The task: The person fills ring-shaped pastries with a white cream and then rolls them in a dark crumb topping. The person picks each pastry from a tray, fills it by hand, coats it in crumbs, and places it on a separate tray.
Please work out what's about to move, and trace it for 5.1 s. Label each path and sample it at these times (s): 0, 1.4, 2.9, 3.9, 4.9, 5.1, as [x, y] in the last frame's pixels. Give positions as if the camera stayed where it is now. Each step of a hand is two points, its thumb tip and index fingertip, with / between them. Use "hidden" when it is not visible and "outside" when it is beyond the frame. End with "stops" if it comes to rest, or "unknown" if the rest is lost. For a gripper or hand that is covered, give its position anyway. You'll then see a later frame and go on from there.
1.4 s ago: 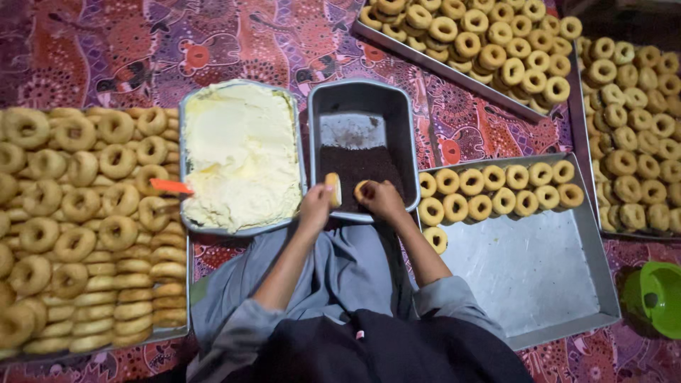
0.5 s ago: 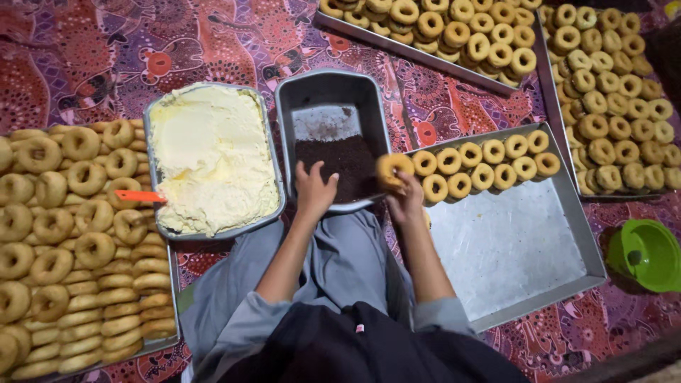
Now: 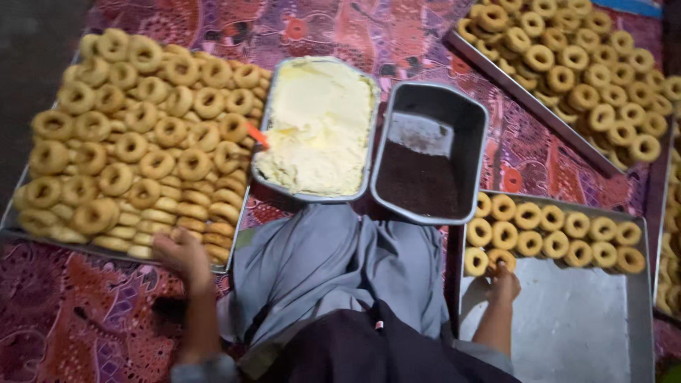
golden ring doughnut: hidden [298, 212] [401, 183] [483, 202] [518, 276] [516, 275]
golden ring doughnut: hidden [276, 214] [354, 192] [481, 213] hidden hidden
golden ring doughnut: hidden hidden hidden hidden [120, 200] [260, 200]
golden ring doughnut: hidden hidden hidden hidden [103, 198] [258, 220]
left hand: [182, 233]/[169, 232] [261, 203]/[278, 198] [341, 186]/[351, 182] [404, 180]/[399, 162] [125, 198]/[110, 207] [248, 218]/[240, 212]
right hand: [494, 254]/[493, 264] [300, 223]/[295, 211] [399, 189]/[402, 182] [500, 209]/[491, 202] [485, 248]/[500, 247] [346, 235]/[347, 220]

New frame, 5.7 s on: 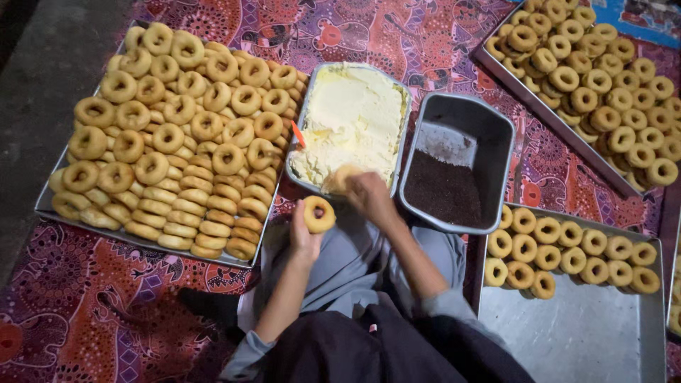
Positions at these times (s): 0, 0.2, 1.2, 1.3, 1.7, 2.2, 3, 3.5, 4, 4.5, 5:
golden ring doughnut: [343, 180] [337, 179] [360, 187] [351, 193] [432, 191] [471, 198] [593, 297] [557, 282] [560, 287] stops
golden ring doughnut: [317, 215] [318, 207] [332, 202] [340, 211] [396, 195] [432, 182] hidden hidden hidden hidden hidden
golden ring doughnut: hidden hidden hidden hidden hidden hidden hidden hidden hidden [339, 223] [342, 173]
golden ring doughnut: hidden hidden hidden hidden hidden hidden hidden hidden hidden [327, 240] [309, 211]
left hand: [298, 203]/[312, 202] [293, 196]/[316, 193] [315, 197]/[330, 186] [326, 198]/[340, 187] [388, 189]/[394, 184] [428, 180]/[429, 183] [374, 213]/[373, 200] [208, 173]/[200, 175] [261, 148]/[236, 152] [323, 235]/[319, 222] [287, 206]/[304, 200]
right hand: [347, 196]/[347, 183] [339, 195]/[340, 186] [356, 206]/[358, 193] [363, 202]/[368, 189] [428, 199]/[433, 191] [481, 198]/[480, 187] [601, 294]/[599, 285] [568, 278]/[591, 298] [522, 252]/[540, 250] [345, 215]/[340, 208] [334, 195]/[332, 184]

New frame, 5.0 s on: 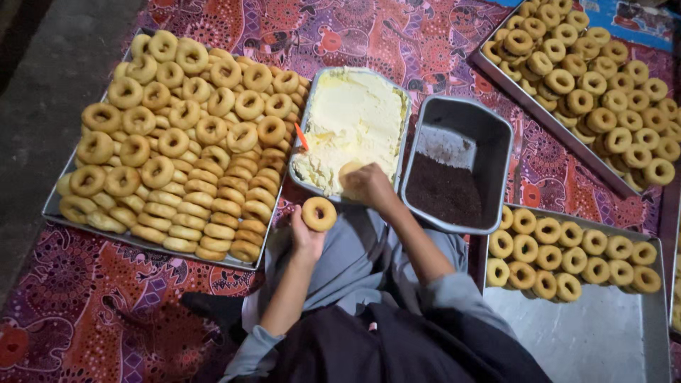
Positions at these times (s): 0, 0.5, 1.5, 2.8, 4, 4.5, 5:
golden ring doughnut: [352, 176] [329, 203] [461, 186] [492, 306] stops
golden ring doughnut: [318, 214] [322, 218] [428, 186] hidden hidden hidden hidden
golden ring doughnut: hidden hidden hidden [252, 135] [357, 180] [355, 190] [379, 218]
golden ring doughnut: hidden hidden hidden hidden [316, 221] [319, 217] [345, 210]
left hand: [297, 209]/[313, 203] [306, 205]/[324, 197] [420, 182]/[426, 185] [257, 128]/[244, 141] [296, 212]/[311, 209] [299, 208]/[316, 199] [327, 203]/[347, 196]
right hand: [344, 197]/[342, 187] [345, 209]/[342, 201] [462, 201]/[466, 189] [511, 301]/[540, 314] [351, 192]/[349, 185] [350, 203]/[347, 193] [381, 234]/[378, 221]

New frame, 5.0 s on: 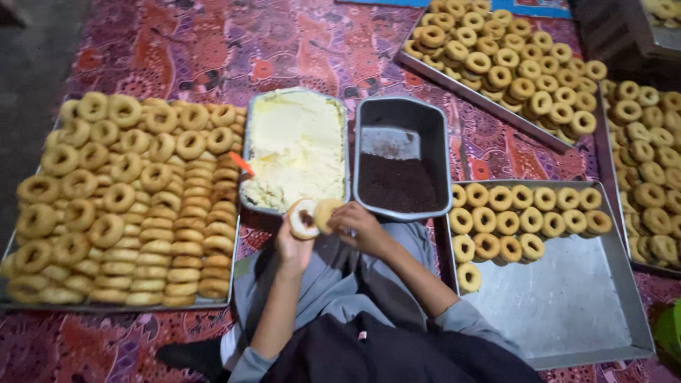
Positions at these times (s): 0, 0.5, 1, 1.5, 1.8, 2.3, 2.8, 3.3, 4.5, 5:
golden ring doughnut: [329, 216] [397, 195] [422, 169] [436, 184] [513, 267] [487, 265] [490, 276] [485, 269] stops
golden ring doughnut: [304, 218] [369, 197] [389, 178] [423, 185] hidden hidden hidden hidden hidden hidden
golden ring doughnut: hidden hidden hidden hidden hidden hidden hidden hidden [255, 271] [276, 221]
left hand: [285, 216]/[304, 205] [366, 194]/[365, 194] [376, 174]/[385, 175] [395, 183]/[398, 182] [299, 228]/[292, 229] [290, 248]/[293, 266] [189, 292]/[179, 281] [204, 306]/[205, 301] [263, 279]/[239, 278] [254, 230]/[262, 227]
right hand: [338, 232]/[331, 220] [399, 195]/[401, 188] [426, 182]/[426, 170] [444, 195]/[443, 191] [514, 263]/[516, 259] [489, 263]/[505, 263] [492, 277]/[511, 276] [455, 258]/[467, 252] [315, 256]/[313, 244] [287, 230]/[283, 217]

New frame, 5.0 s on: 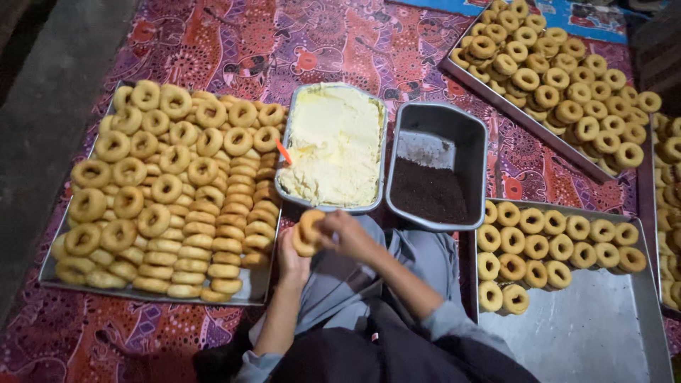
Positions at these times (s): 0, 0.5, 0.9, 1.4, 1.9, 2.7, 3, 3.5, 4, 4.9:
golden ring doughnut: [313, 226] [322, 196] [332, 191] [362, 203] [452, 205] [520, 230] [595, 289] [580, 281] stops
golden ring doughnut: [302, 243] [307, 223] [311, 221] [347, 221] [415, 209] [509, 240] hidden hidden hidden hidden
golden ring doughnut: hidden hidden hidden hidden hidden hidden hidden hidden [241, 259] [324, 180]
left hand: [287, 230]/[293, 228] [284, 218]/[301, 208] [288, 219]/[305, 209] [336, 212]/[347, 204] [416, 207]/[414, 200] [401, 201]/[394, 190] [256, 255]/[240, 258] [235, 271]/[205, 287] [252, 251]/[234, 261] [276, 220]/[287, 218]
right hand: [323, 235]/[320, 222] [325, 210]/[323, 202] [331, 208]/[327, 197] [376, 216]/[374, 203] [462, 210]/[458, 202] [530, 240]/[527, 236] [599, 282]/[602, 285] [564, 278]/[559, 283] [480, 248]/[487, 245] [322, 203]/[319, 191]

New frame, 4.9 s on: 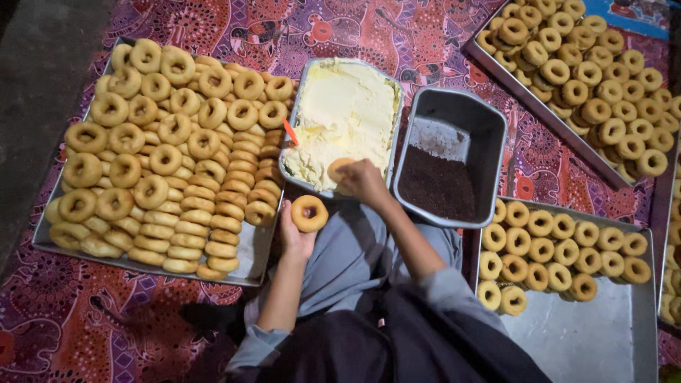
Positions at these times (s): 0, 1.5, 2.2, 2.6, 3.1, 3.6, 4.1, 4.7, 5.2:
golden ring doughnut: [343, 170] [440, 188] [476, 179] [514, 221] [540, 303] stops
golden ring doughnut: [309, 214] [395, 199] [424, 195] [488, 231] hidden hidden hidden hidden hidden
golden ring doughnut: hidden hidden hidden hidden [253, 217] [287, 226] [327, 229] [346, 168] [343, 178]
golden ring doughnut: hidden hidden hidden hidden hidden [272, 230] [287, 223] [305, 215] [315, 211]
left hand: [284, 202]/[295, 201] [386, 192]/[396, 189] [424, 185]/[436, 183] [431, 189]/[424, 177] [269, 206]/[236, 204] [273, 228]/[263, 222] [293, 220]/[321, 218] [283, 211]/[293, 203] [295, 205]/[309, 198]
right hand: [335, 190]/[333, 178] [424, 205]/[427, 195] [461, 196]/[470, 182] [501, 232]/[497, 225] [536, 297]/[537, 297] [387, 236]/[388, 221] [338, 243]/[336, 220] [341, 185]/[338, 173] [339, 198]/[335, 186]

